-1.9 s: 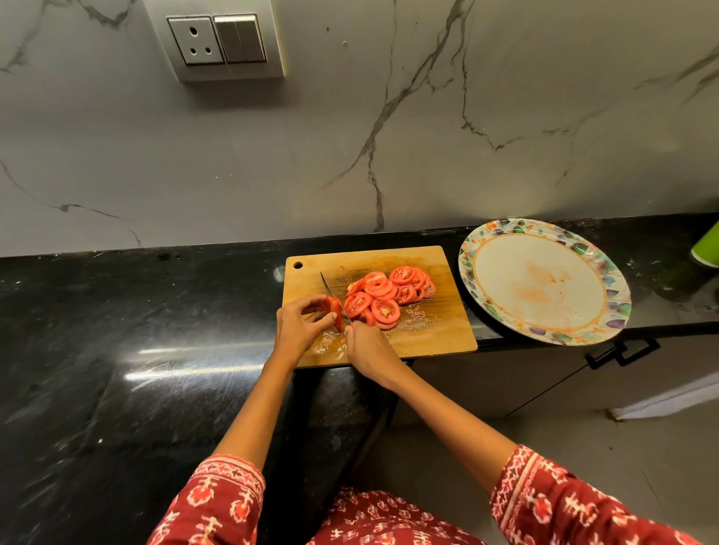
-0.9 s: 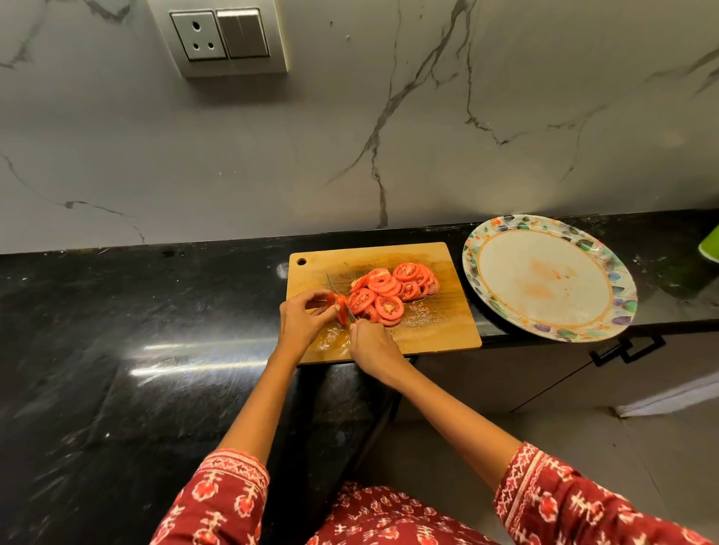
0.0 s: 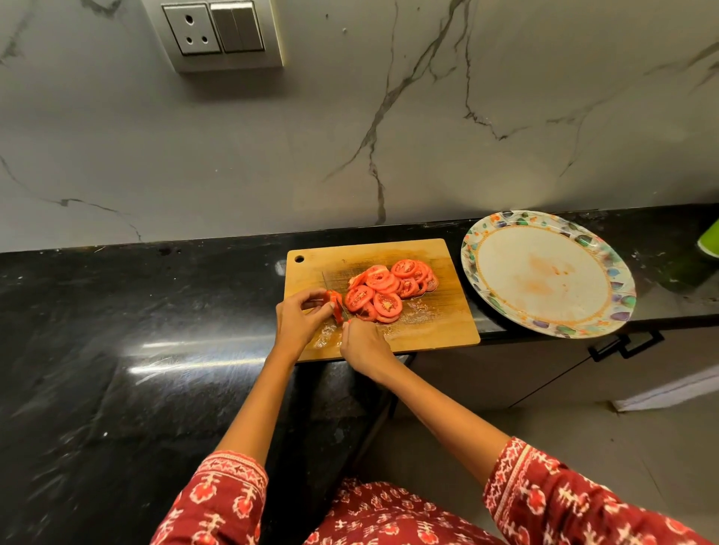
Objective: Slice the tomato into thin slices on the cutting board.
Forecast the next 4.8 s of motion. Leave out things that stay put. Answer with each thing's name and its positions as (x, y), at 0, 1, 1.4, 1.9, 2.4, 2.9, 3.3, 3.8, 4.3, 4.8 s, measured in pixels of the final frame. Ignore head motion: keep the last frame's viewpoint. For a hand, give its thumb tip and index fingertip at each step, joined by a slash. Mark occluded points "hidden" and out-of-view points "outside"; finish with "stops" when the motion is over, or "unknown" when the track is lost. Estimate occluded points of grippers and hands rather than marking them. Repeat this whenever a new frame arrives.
red-handled knife: (343, 315) (345, 320) (340, 326) (345, 327) (352, 331) (357, 327) (358, 323) (363, 328) (364, 336) (378, 315)
tomato end piece: (335, 305) (334, 308) (330, 313) (335, 314) (333, 314) (334, 311) (335, 314) (335, 311) (341, 309) (349, 302)
left hand: (332, 304)/(329, 294) (333, 303)/(325, 299) (325, 309)/(322, 314) (329, 312)/(326, 316) (328, 313)/(325, 316) (327, 311)/(326, 313) (329, 315)/(329, 313) (328, 311)/(328, 312) (354, 322)/(346, 323) (354, 325)/(342, 313)
right hand: (348, 325)/(347, 335) (354, 329)/(356, 327) (348, 369)/(353, 355) (361, 361)/(363, 347) (371, 362)/(369, 352) (381, 356)/(376, 350) (371, 381)/(374, 362) (377, 341)/(377, 335) (379, 356)/(379, 345) (386, 324)/(389, 328)

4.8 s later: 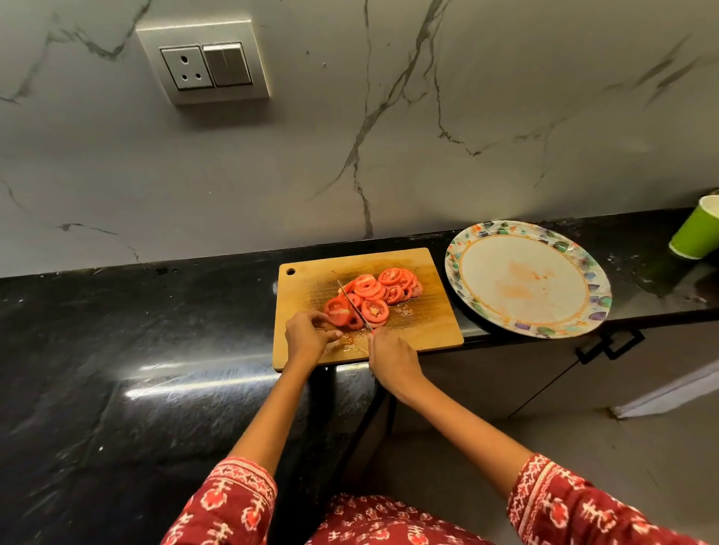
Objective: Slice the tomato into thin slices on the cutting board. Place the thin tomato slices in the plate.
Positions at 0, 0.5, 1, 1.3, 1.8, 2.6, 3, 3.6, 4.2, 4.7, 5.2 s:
red-handled knife: (365, 323) (379, 308) (411, 290) (418, 278) (413, 275) (262, 350) (257, 335) (261, 327) stops
tomato end piece: (337, 311) (342, 309) (339, 312) (340, 307) (337, 299) stops
left hand: (342, 333)/(331, 323) (362, 329)/(334, 300) (363, 330)/(332, 293) (357, 319)/(331, 285) (346, 323)/(328, 294) (211, 371)/(207, 356) (190, 374)/(188, 360) (260, 368)/(258, 350) (335, 318)/(329, 303) (353, 311)/(326, 278) (351, 307)/(324, 279)
right hand: (372, 331)/(377, 335) (382, 316)/(385, 327) (408, 300)/(411, 310) (416, 289)/(418, 298) (422, 290)/(417, 302) (255, 368)/(266, 347) (256, 356)/(260, 337) (353, 321)/(356, 320) (415, 269)/(420, 262) (412, 267)/(409, 262) (365, 281)/(361, 281)

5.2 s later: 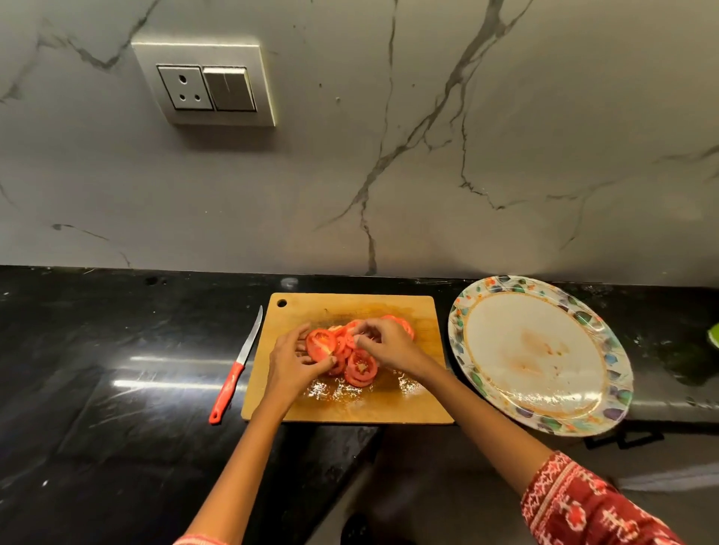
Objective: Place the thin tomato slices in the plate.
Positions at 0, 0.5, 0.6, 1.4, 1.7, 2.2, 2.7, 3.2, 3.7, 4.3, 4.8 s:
tomato end piece: (320, 345) (452, 356) (492, 360) (607, 346) stops
thin tomato ring slice: hidden hidden hidden hidden hidden hidden hidden (385, 324) (358, 323) (310, 328) (320, 333)
left hand: (336, 362)/(312, 324) (436, 379)/(434, 350) (464, 377)/(467, 354) (593, 357)/(578, 332) (597, 354)/(585, 331) (469, 333)/(469, 316) (342, 345)/(338, 330) (327, 343)/(327, 326) (343, 341)/(339, 323) (304, 334)/(300, 323) (310, 332)/(311, 321)
right hand: (355, 336)/(351, 333) (461, 346)/(466, 345) (500, 350)/(506, 349) (602, 359)/(601, 333) (610, 359)/(612, 328) (511, 343)/(513, 322) (402, 328)/(403, 320) (389, 324)/(391, 314) (366, 315)/(365, 313) stops

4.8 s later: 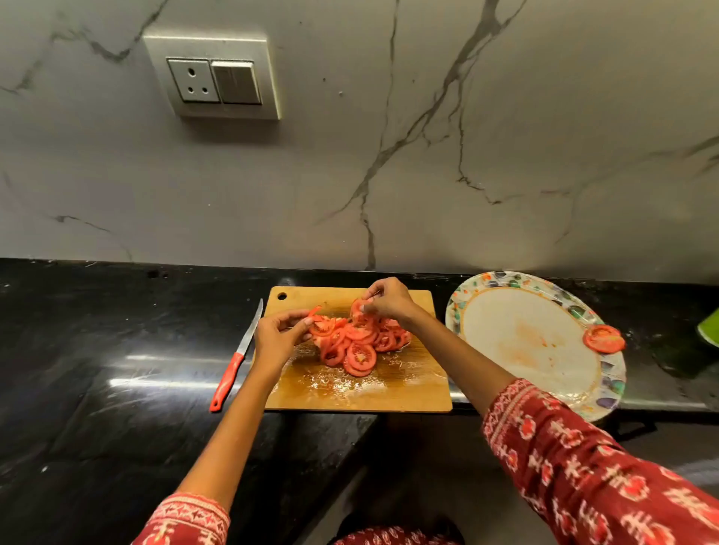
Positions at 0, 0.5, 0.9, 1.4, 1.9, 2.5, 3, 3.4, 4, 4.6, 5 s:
thin tomato ring slice: (320, 323) (445, 323) (525, 334) (555, 331) (584, 332) (595, 334) stops
small thin tomato slice: (363, 312) (505, 328) (614, 333) (593, 334) hidden hidden hidden hidden hidden hidden hidden
left hand: (310, 322)/(311, 311) (431, 315)/(438, 306) (510, 322)/(516, 316) (545, 319)/(546, 312) (576, 317)/(574, 304) (599, 346)/(576, 321) (593, 342)/(579, 322) (595, 344)/(585, 321) (593, 336)/(584, 323) stops
right hand: (362, 308)/(363, 302) (515, 330)/(515, 322) (622, 333)/(628, 324) (615, 333)/(613, 326) (586, 329)/(587, 322) (604, 327)/(605, 329) (636, 346)/(625, 333) (623, 345)/(610, 330) (599, 348)/(593, 319) (609, 349)/(604, 328) (605, 342)/(593, 320)

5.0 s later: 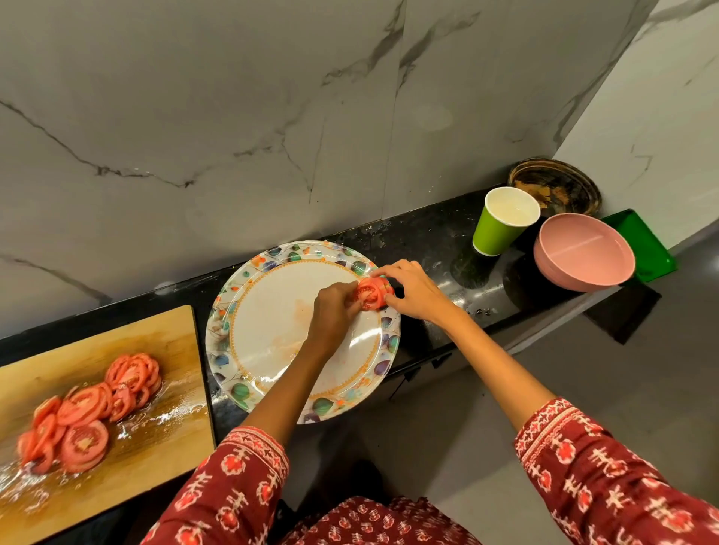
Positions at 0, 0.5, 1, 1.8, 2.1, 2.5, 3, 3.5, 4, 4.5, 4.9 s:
torn tomato slice: hidden hidden hidden hidden (30, 436) outside outside (86, 396) (304, 315) (364, 293) (364, 296)
round tomato slice: hidden hidden hidden hidden (83, 402) (23, 422) (50, 413) (209, 351) (379, 297) (398, 282) (379, 286)
left hand: (367, 298)/(357, 278) (339, 302)/(333, 282) (148, 388)/(129, 362) outside outside (20, 437)/(22, 414) (13, 427)/(11, 423) (117, 380)/(117, 370) (301, 304)/(303, 301) (351, 281)/(352, 279) (333, 285)/(337, 281)
right hand: (384, 295)/(372, 273) (387, 280)/(373, 265) (242, 344)/(234, 331) (72, 408)/(74, 377) (81, 399)/(79, 395) (17, 413)/(13, 423) (47, 398)/(44, 405) (209, 343)/(211, 344) (381, 287)/(382, 289) (401, 274)/(401, 274) (383, 274)/(383, 274)

